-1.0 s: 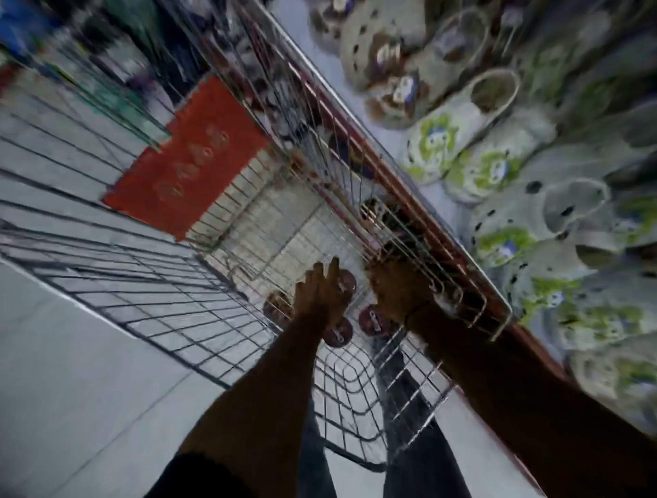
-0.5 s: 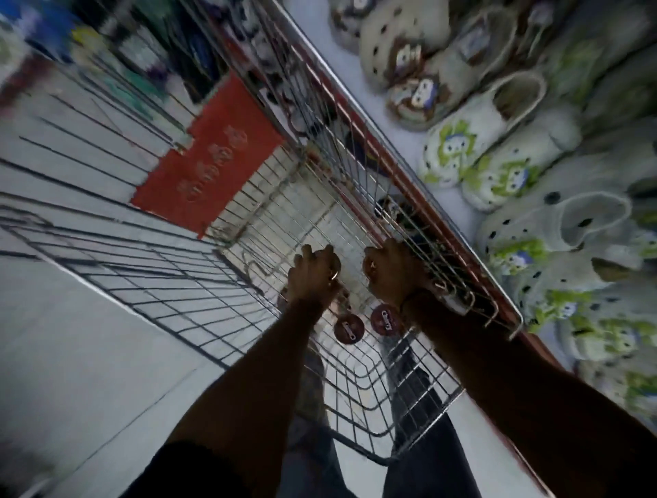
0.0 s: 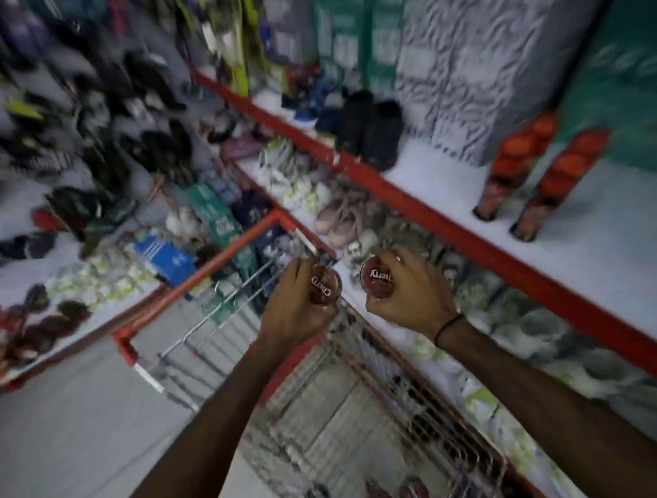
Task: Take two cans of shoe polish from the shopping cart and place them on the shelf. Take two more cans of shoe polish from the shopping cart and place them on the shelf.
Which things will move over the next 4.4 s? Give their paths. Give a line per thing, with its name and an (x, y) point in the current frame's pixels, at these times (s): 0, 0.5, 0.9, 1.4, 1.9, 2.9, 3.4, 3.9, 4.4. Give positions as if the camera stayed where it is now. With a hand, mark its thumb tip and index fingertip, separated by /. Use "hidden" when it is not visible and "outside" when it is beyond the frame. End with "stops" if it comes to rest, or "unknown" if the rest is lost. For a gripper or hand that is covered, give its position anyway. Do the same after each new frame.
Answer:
round dark red shoe polish tin: (323, 285) (616, 258) (654, 248) (648, 241) (634, 236) stops
round dark red shoe polish tin: (377, 276) outside outside outside outside stops
round dark red shoe polish tin: (378, 492) hidden hidden hidden hidden hidden (347, 355) (608, 268) (651, 271)
round dark red shoe polish tin: (413, 489) hidden hidden hidden hidden hidden (403, 349) outside outside
left hand: (336, 305)/(323, 269) (614, 287)/(612, 253) outside/(654, 247) (652, 255)/(644, 230) (547, 263)/(555, 250) outside/(377, 482) (358, 378)/(347, 340) (586, 300)/(599, 258) (631, 270)/(640, 247)
right hand: (370, 299)/(374, 255) (656, 286)/outside outside outside (623, 261)/(632, 247) (410, 490)/(401, 466) (391, 369)/(400, 326) (656, 310)/outside outside

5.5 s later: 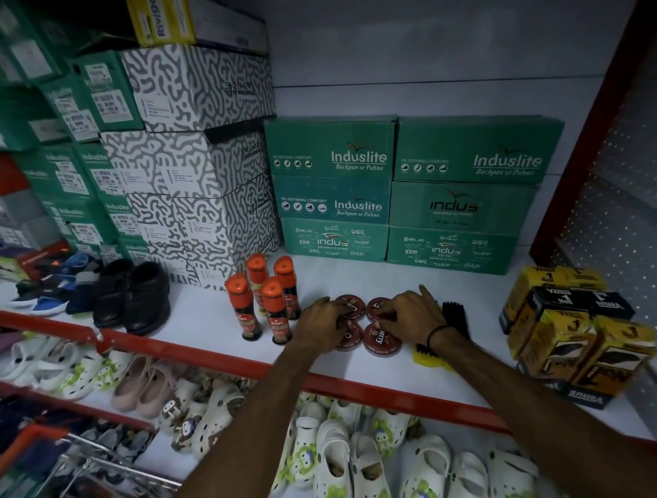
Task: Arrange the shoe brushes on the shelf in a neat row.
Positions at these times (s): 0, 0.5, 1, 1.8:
yellow shoe brush with black bristles: (427, 344) (427, 344) (435, 332) (432, 331)
left hand: (344, 324)/(353, 305) (366, 307)/(373, 286) (433, 327)/(430, 306) (431, 325)/(425, 314)
right hand: (376, 320)/(374, 309) (410, 288)/(417, 266) (455, 324)/(459, 303) (454, 326)/(456, 303)

